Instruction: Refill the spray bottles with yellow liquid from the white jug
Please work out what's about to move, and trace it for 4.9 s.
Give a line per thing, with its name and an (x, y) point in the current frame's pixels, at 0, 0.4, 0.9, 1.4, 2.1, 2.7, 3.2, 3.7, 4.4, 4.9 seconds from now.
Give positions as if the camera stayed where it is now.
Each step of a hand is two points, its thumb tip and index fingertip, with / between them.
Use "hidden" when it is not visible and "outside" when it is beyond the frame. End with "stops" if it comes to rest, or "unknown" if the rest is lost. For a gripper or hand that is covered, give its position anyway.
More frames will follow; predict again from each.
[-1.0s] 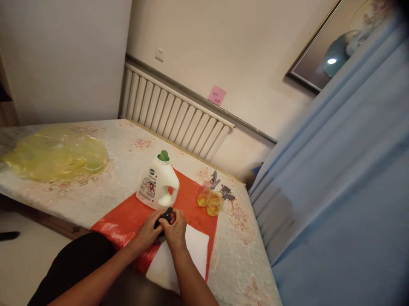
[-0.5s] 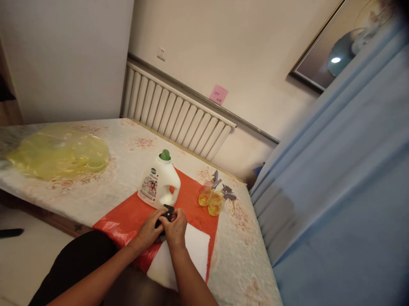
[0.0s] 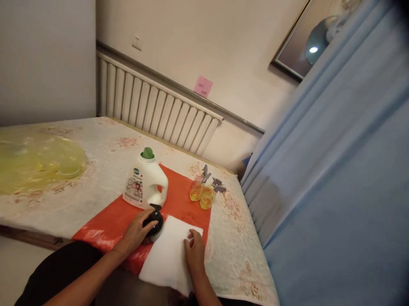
dark green bottle: (153, 226) (159, 219) (193, 203) (199, 204) (196, 206) stops
black pump head with tube: (156, 209) (161, 201) (198, 187) (204, 191) stops
white jug with green spout: (144, 183) (144, 183) (144, 183) (144, 183) (144, 183) (144, 183) (147, 185) (158, 173) (141, 204) (140, 203)
left hand: (155, 219)/(156, 212) (161, 212)/(160, 204) (196, 196)/(195, 193) (202, 199)/(202, 197) (166, 239)/(172, 231) (159, 248)/(168, 239) (158, 250)/(168, 239) (159, 250)/(167, 239) (159, 249)/(169, 237) (160, 249)/(170, 236)
right hand: (189, 241)/(189, 231) (196, 249)/(193, 241) (196, 249)/(192, 244) (195, 249)/(191, 243) (194, 249)/(189, 248) (178, 209)/(179, 202) (162, 188)/(162, 187) (171, 178)/(172, 177) (160, 205)/(160, 205) (158, 209)/(161, 203)

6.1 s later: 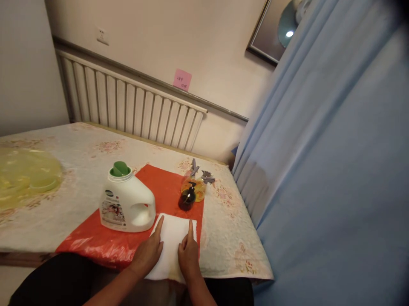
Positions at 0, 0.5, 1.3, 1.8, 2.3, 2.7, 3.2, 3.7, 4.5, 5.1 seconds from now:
dark green bottle: (187, 200) (187, 200) (187, 200) (187, 200) (187, 199) (187, 198) (178, 211) (171, 232) (161, 254) (160, 254)
black pump head with tube: (193, 184) (193, 184) (193, 184) (193, 184) (192, 186) (192, 185) (190, 193) (181, 206) (161, 219) (156, 215)
left hand: (159, 241)/(160, 218) (156, 245)/(159, 219) (155, 246)/(158, 220) (156, 246)/(161, 227) (156, 247)/(163, 237) (157, 248)/(164, 239) (159, 223)/(162, 224) (156, 227)/(172, 225) (166, 233)/(168, 220) (161, 232)/(164, 214)
right hand: (183, 246)/(188, 221) (183, 247)/(189, 221) (181, 248)/(189, 222) (182, 229)/(190, 214) (180, 202)/(195, 195) (181, 198)/(194, 195) (177, 214)/(187, 201) (166, 247)/(182, 215) (158, 272)/(166, 228) (158, 273)/(163, 230)

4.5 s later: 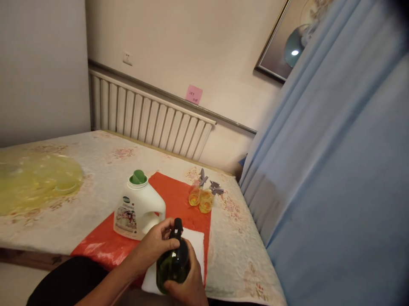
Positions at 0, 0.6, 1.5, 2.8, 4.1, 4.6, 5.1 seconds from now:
dark green bottle: (173, 265) (172, 265) (172, 264) (170, 264) (157, 178) (154, 175) (153, 174)
black pump head with tube: (177, 228) (172, 224) (159, 203) (162, 209) (86, 254) stops
left hand: (180, 242)/(181, 229) (176, 241)/(178, 223) (166, 213)/(165, 204) (166, 218)/(167, 207) (88, 256)/(97, 247) stops
right hand: (170, 283)/(178, 238) (170, 285)/(176, 240) (169, 286)/(180, 239) (165, 286)/(178, 240) (163, 191)/(158, 167) (163, 184)/(153, 165) (165, 181)/(153, 165)

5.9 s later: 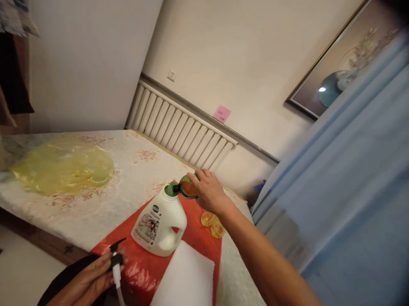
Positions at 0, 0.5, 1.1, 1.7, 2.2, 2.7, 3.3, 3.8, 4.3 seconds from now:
dark green bottle: (189, 187) (188, 184) (187, 183) (187, 182) (186, 182) (186, 183) (191, 192) (195, 241) (193, 261)
black pump head with tube: (116, 258) (116, 258) (116, 258) (116, 258) (116, 258) (115, 261) (131, 237) (146, 213) (170, 221)
right hand: (199, 191)/(188, 176) (198, 188)/(186, 175) (196, 184)/(185, 174) (193, 182)/(184, 174) (192, 183)/(183, 175) (192, 184)/(184, 175) (197, 200)/(193, 180) (191, 259)/(201, 224) (190, 283)/(201, 243)

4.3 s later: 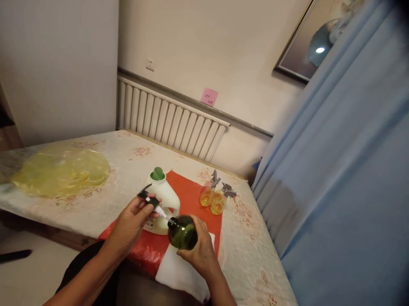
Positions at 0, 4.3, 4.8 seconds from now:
dark green bottle: (183, 233) (172, 183) hidden
black pump head with tube: (151, 201) (167, 176) (167, 176)
clear yellow spray bottle: (217, 203) (202, 233) (182, 274)
grey trigger spray head: (229, 193) (217, 207) (194, 237)
left hand: (154, 204)/(153, 196) (169, 233)/(172, 230) (193, 250)/(197, 245)
right hand: (181, 250)/(188, 217) (196, 241)/(205, 219) (170, 295)/(179, 249)

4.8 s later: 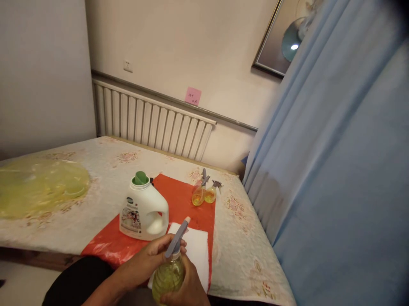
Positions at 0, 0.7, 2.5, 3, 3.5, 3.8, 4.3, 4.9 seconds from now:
grey trigger spray head: (178, 239) (177, 237) (175, 238) (173, 238) (173, 237) (174, 234) (173, 232) (169, 224)
left hand: (178, 252)/(184, 246) (177, 252)/(183, 244) (180, 255)/(181, 244) (179, 256)/(180, 242) (177, 254)/(182, 245) (177, 255)/(179, 244) (177, 253)/(179, 245) (174, 242)/(174, 237)
right hand: (159, 301)/(167, 253) (161, 298)/(168, 252) (160, 301)/(170, 252) (160, 303)/(169, 254) (160, 304)/(167, 254) (160, 304)/(166, 256) (161, 301)/(166, 257) (162, 301)/(167, 262)

